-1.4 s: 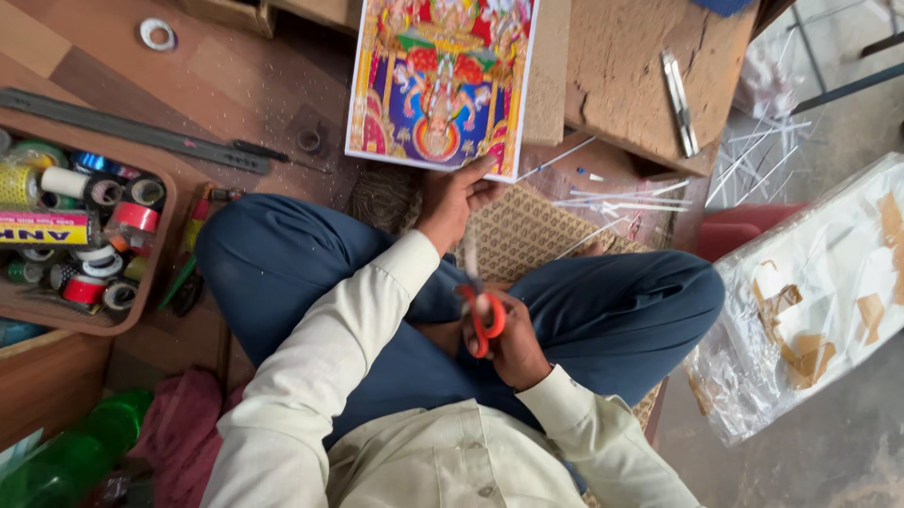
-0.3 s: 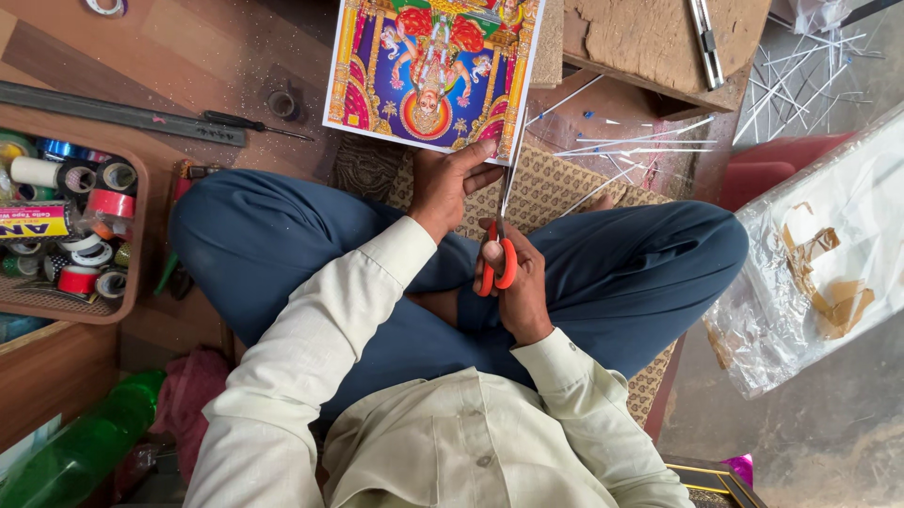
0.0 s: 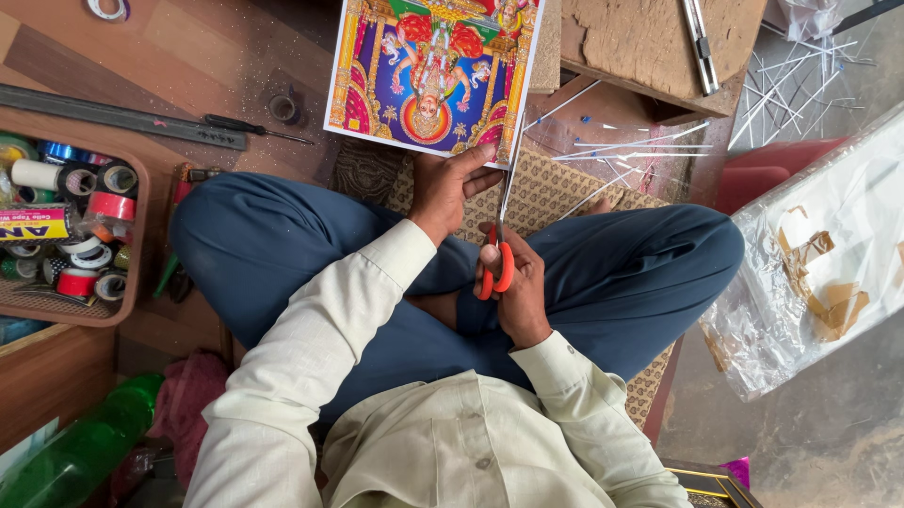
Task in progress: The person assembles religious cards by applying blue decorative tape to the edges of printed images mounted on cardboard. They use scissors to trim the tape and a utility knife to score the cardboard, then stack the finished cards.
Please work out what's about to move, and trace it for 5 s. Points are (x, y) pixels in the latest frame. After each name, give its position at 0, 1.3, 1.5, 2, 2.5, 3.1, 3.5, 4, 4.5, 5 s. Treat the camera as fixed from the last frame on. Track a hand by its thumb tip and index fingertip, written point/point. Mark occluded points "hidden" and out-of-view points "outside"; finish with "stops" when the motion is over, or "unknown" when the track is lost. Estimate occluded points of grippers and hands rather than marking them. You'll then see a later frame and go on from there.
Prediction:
colorful printed deity picture: (435, 65) (467, 72) (467, 74) (481, 83) (482, 79) (484, 80) (488, 77) (489, 77) (491, 77) (498, 81)
orange-handled scissors: (499, 237) (512, 230) (514, 231) (524, 218) (532, 203) (547, 179) (549, 178) (566, 153) (581, 133) (591, 120)
left hand: (489, 149)/(484, 129) (502, 176)/(497, 157) (502, 176)/(499, 157) (507, 188)/(507, 172) (506, 193)/(498, 169) (509, 196)/(503, 167) (510, 195)/(505, 173) (512, 199)/(507, 172) stops
right hand: (487, 246)/(480, 227) (498, 237)/(492, 223) (501, 237)/(492, 225) (513, 223)/(502, 218) (527, 205)/(513, 215) (544, 183)/(525, 199) (539, 183)/(528, 197) (561, 157)/(541, 169) (573, 133)/(553, 149) (587, 118)/(566, 138)

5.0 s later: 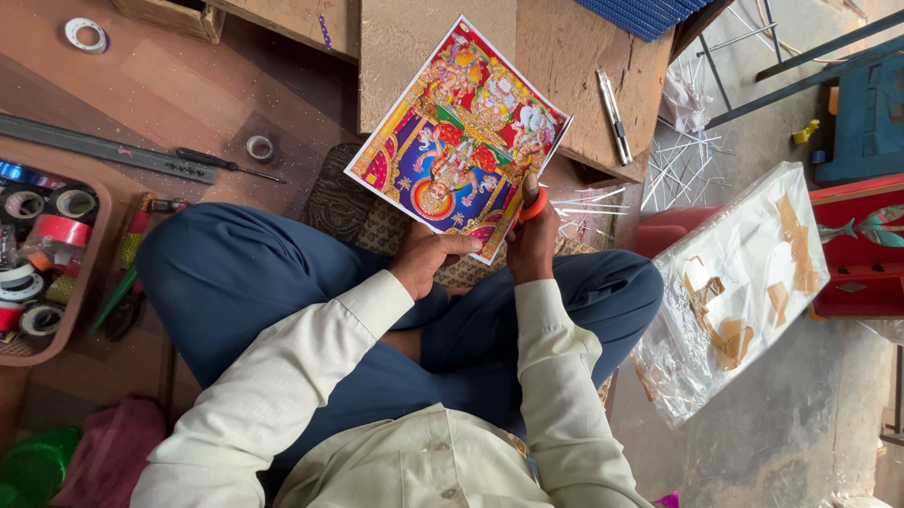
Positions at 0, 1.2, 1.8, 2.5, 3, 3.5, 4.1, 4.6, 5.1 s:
colorful printed deity picture: (462, 140) (420, 127) (423, 100) (439, 36) (438, 57) (438, 50) (436, 47) (442, 49) (445, 44)
orange-handled scissors: (538, 178) (456, 253) stops
left hand: (476, 243)/(468, 214) (318, 71)/(312, 46) (368, 93)/(325, 27) (379, 135)/(370, 85) (378, 142)/(371, 89) (376, 143)/(367, 95) (375, 143)/(366, 97) (377, 140)/(369, 95) (388, 133)/(370, 86)
right hand: (536, 175)/(518, 191) (531, 171)/(567, 150) (508, 164)/(504, 165) (492, 129)/(503, 113) (485, 151)/(492, 128) (480, 155)/(495, 130) (480, 155)/(491, 130) (487, 153)/(485, 122) (488, 143)/(487, 128)

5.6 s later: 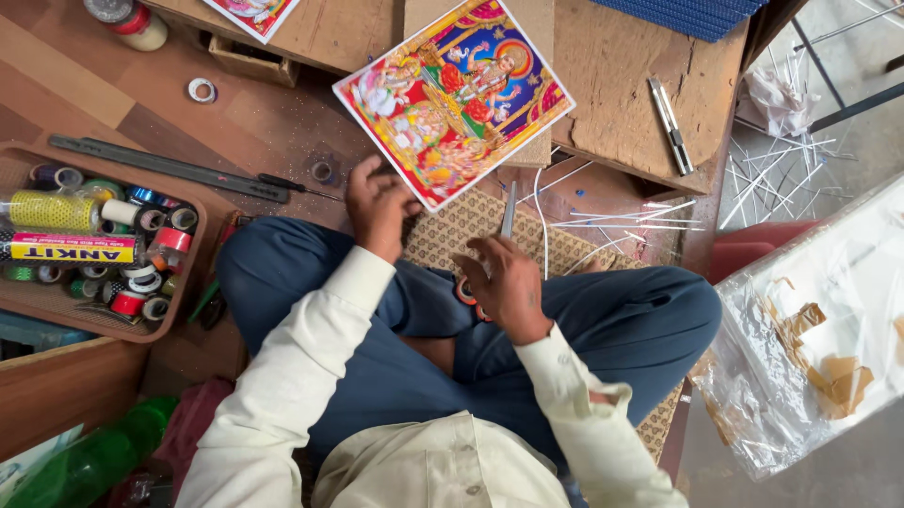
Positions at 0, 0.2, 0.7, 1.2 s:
colorful printed deity picture: (455, 99) (452, 98) (447, 114) (448, 118)
orange-handled scissors: (499, 254) (500, 263) (493, 260) (514, 288)
left hand: (407, 184)/(388, 161) (389, 162)/(372, 147) (365, 153)/(361, 146) (500, 193)/(503, 194)
right hand: (460, 262)/(472, 245) (467, 285)/(486, 274) (487, 267)/(494, 259) (519, 296)/(490, 293)

